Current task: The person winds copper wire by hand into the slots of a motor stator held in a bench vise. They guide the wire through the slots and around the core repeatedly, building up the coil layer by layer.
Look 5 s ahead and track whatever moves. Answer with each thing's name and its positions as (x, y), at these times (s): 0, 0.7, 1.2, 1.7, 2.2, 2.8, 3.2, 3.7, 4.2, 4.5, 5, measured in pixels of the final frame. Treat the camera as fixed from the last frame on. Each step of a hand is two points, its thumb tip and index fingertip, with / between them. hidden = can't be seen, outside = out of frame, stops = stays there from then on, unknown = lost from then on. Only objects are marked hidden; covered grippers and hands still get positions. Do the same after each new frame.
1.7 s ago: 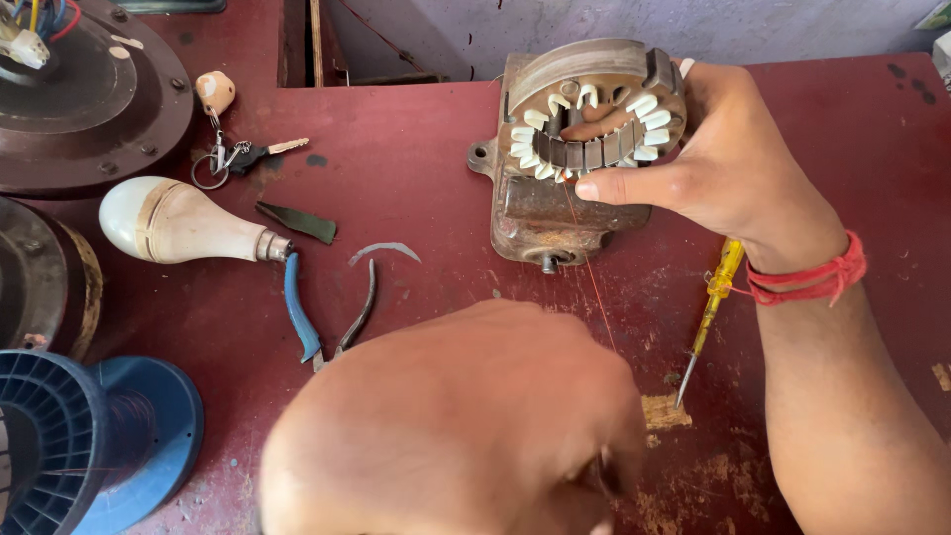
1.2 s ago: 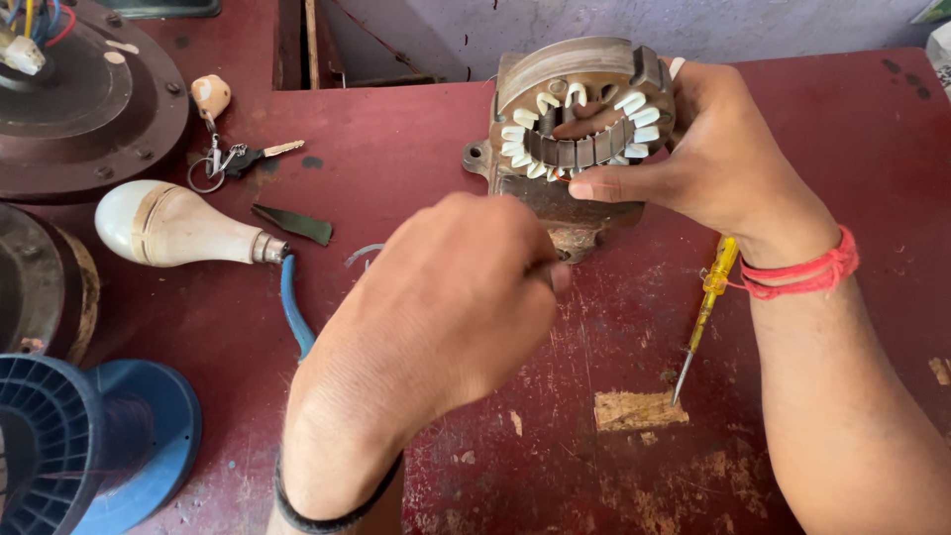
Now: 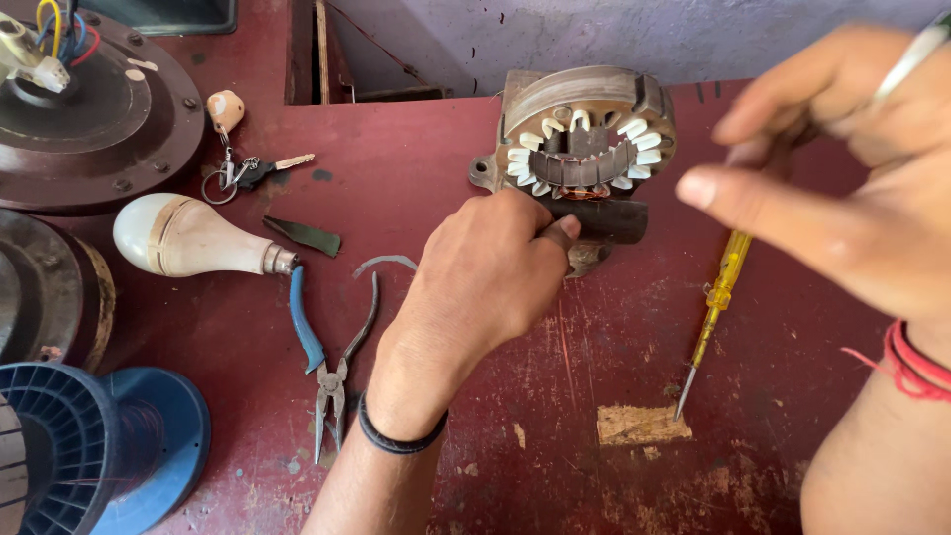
thin copper wire: (565, 238) (580, 239) (564, 250) (557, 215) (570, 198) (570, 201) (570, 204) (570, 194) stops
left hand: (570, 222)/(549, 254) (586, 185)/(563, 243) (576, 227)/(598, 248) (566, 185)/(566, 240) (572, 176)/(572, 240) (581, 198)/(554, 232) (563, 211)/(548, 247) (566, 201)/(559, 235) (562, 191)/(551, 243) (576, 186)/(553, 242) (571, 206)/(545, 239)
right hand: (686, 178)/(717, 117) (629, 209)/(612, 189) (611, 200)/(616, 183) (686, 153)/(729, 100) (700, 158)/(603, 145) (642, 204)/(611, 143) (607, 208)/(591, 137) (595, 206)/(592, 143) (596, 213)/(582, 147) (611, 209)/(584, 144) (613, 205)/(591, 146)

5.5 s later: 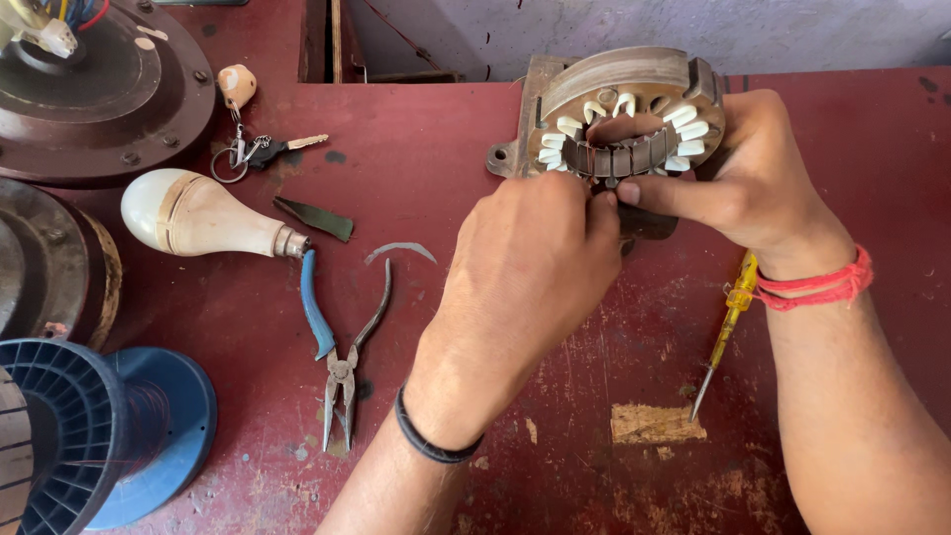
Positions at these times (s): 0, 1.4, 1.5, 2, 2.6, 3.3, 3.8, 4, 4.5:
left hand: (606, 197)/(575, 235) (613, 184)/(571, 230) (613, 180)/(576, 226) (581, 195)/(573, 226) (617, 186)/(575, 234) (612, 190)/(578, 240) (609, 188)/(578, 229) (609, 216)/(582, 214) (606, 217)/(612, 196)
right hand: (627, 198)/(611, 134) (639, 209)/(626, 144) (643, 198)/(631, 130) (630, 203)/(631, 143) (648, 205)/(625, 136) (639, 198)/(628, 142) (661, 194)/(635, 143) (667, 191)/(633, 136) (659, 194)/(623, 128)

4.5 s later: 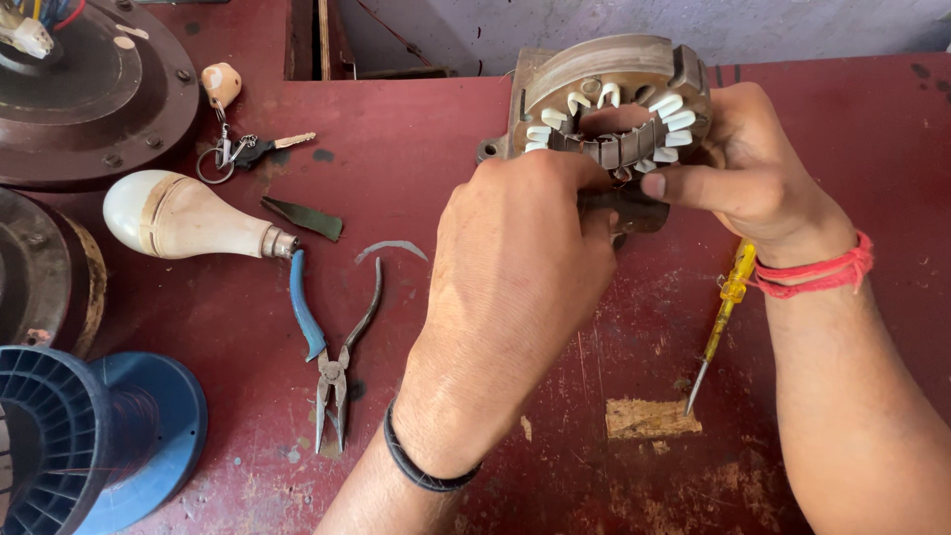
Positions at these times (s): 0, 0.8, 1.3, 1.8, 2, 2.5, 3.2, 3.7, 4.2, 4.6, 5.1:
thin copper wire: (600, 184) (597, 193) (581, 206) (573, 220) (568, 227) (575, 242) (571, 269) (570, 287) stops
left hand: (597, 213)/(603, 193) (593, 215)/(591, 209) (599, 226)/(553, 255) (541, 264)/(526, 268) (529, 295)/(515, 290) (570, 295)/(516, 283) (581, 191)/(528, 245) (570, 184)/(511, 129) (593, 195)/(587, 130) (584, 192)/(582, 133) (593, 186)/(595, 136)
right hand: (650, 190)/(613, 125) (626, 183)/(616, 126) (609, 203)/(603, 131) (626, 203)/(613, 140) (623, 199)/(606, 138) (629, 200)/(614, 139) (619, 198)/(606, 146) (625, 196)/(605, 141) (627, 198)/(623, 148) (629, 200)/(620, 148) (638, 192)/(607, 123)

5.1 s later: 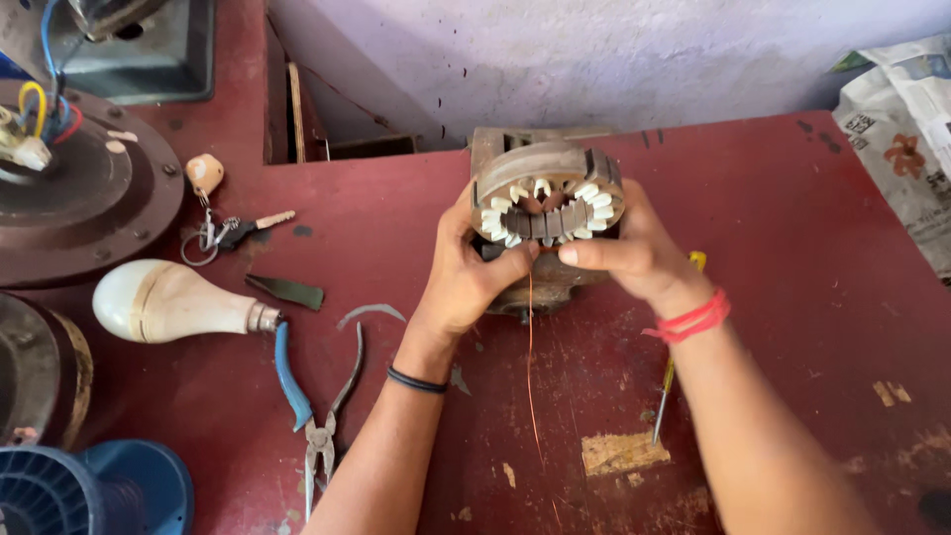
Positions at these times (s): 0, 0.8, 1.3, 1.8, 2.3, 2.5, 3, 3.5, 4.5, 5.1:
thin copper wire: (530, 327) (530, 327) (530, 327) (530, 327) (524, 325) (505, 332) (485, 361) (486, 369) (493, 333) (532, 325)
left hand: (536, 249)/(532, 209) (534, 254)/(535, 188) (532, 253)/(532, 187) (537, 255)/(532, 210) (538, 254)/(534, 207) (549, 260)/(537, 211) (548, 258)/(541, 215) (549, 258)/(540, 218) (543, 250)/(540, 208) (541, 254)/(543, 207)
right hand: (572, 255)/(543, 196) (579, 250)/(550, 199) (566, 253)/(546, 207) (560, 252)/(552, 210) (512, 334)/(515, 323) (494, 355)/(497, 336) (474, 407)/(473, 401) outside (515, 292)/(520, 285) (537, 320)/(532, 316)

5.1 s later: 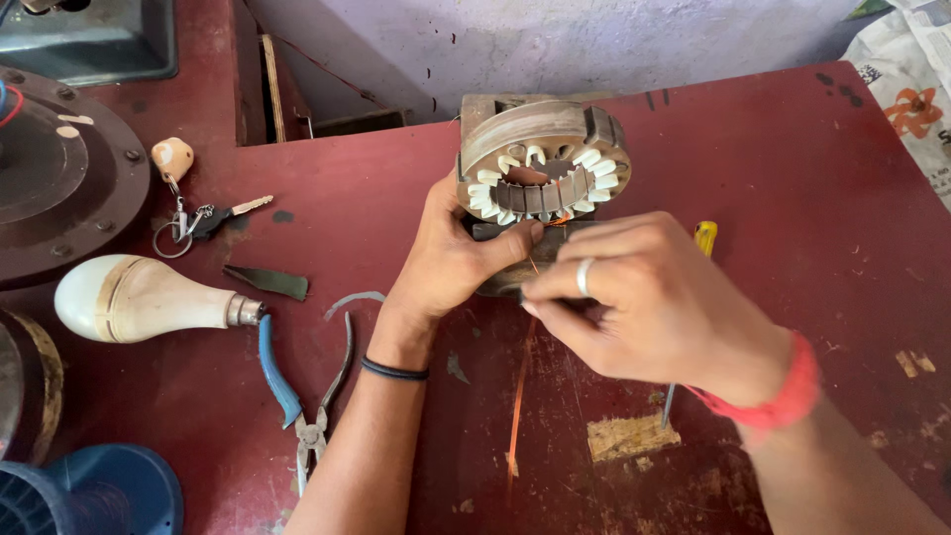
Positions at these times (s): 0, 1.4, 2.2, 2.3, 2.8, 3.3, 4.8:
thin copper wire: (530, 312) (563, 273) (544, 268) (547, 263) (543, 262) (550, 264) (550, 278)
right hand: (536, 307)/(529, 303) (531, 190)/(553, 165) (571, 237)/(569, 195) (587, 265)/(586, 213) (575, 233)/(569, 203) (568, 251)/(571, 216) (577, 236)/(565, 206)

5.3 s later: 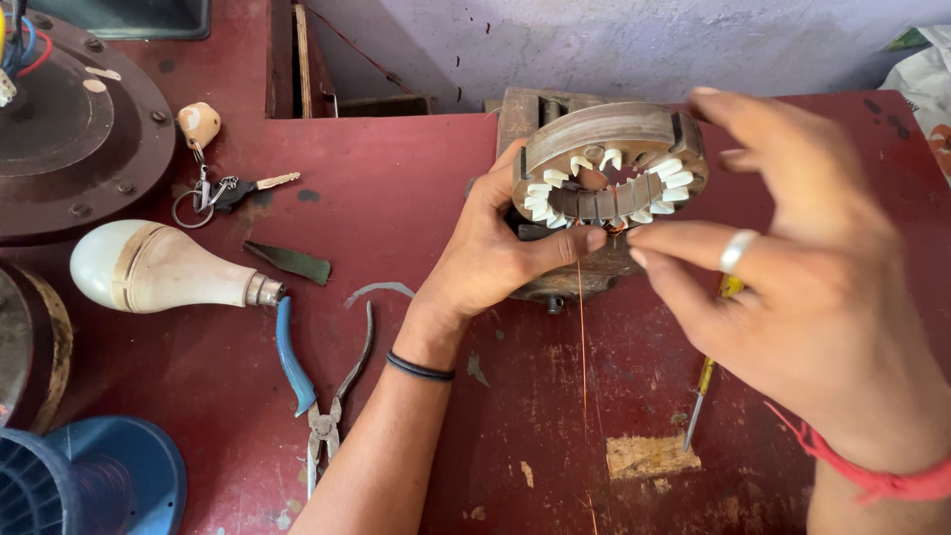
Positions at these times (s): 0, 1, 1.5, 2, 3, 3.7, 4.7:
thin copper wire: (581, 290) (579, 279) (574, 299) (589, 270) (589, 283) (591, 273) (588, 299)
left hand: (604, 248)/(596, 189) (577, 213)/(586, 163) (590, 240)/(592, 166) (573, 228)/(581, 178) (593, 240)/(588, 171) (589, 237)/(592, 176) (593, 243)/(591, 168)
right hand: (655, 254)/(647, 224) (617, 239)/(609, 219) (568, 316)/(580, 322) (581, 281)/(597, 293) (596, 294)/(590, 287) (617, 241)/(615, 228) (579, 317)/(596, 305)

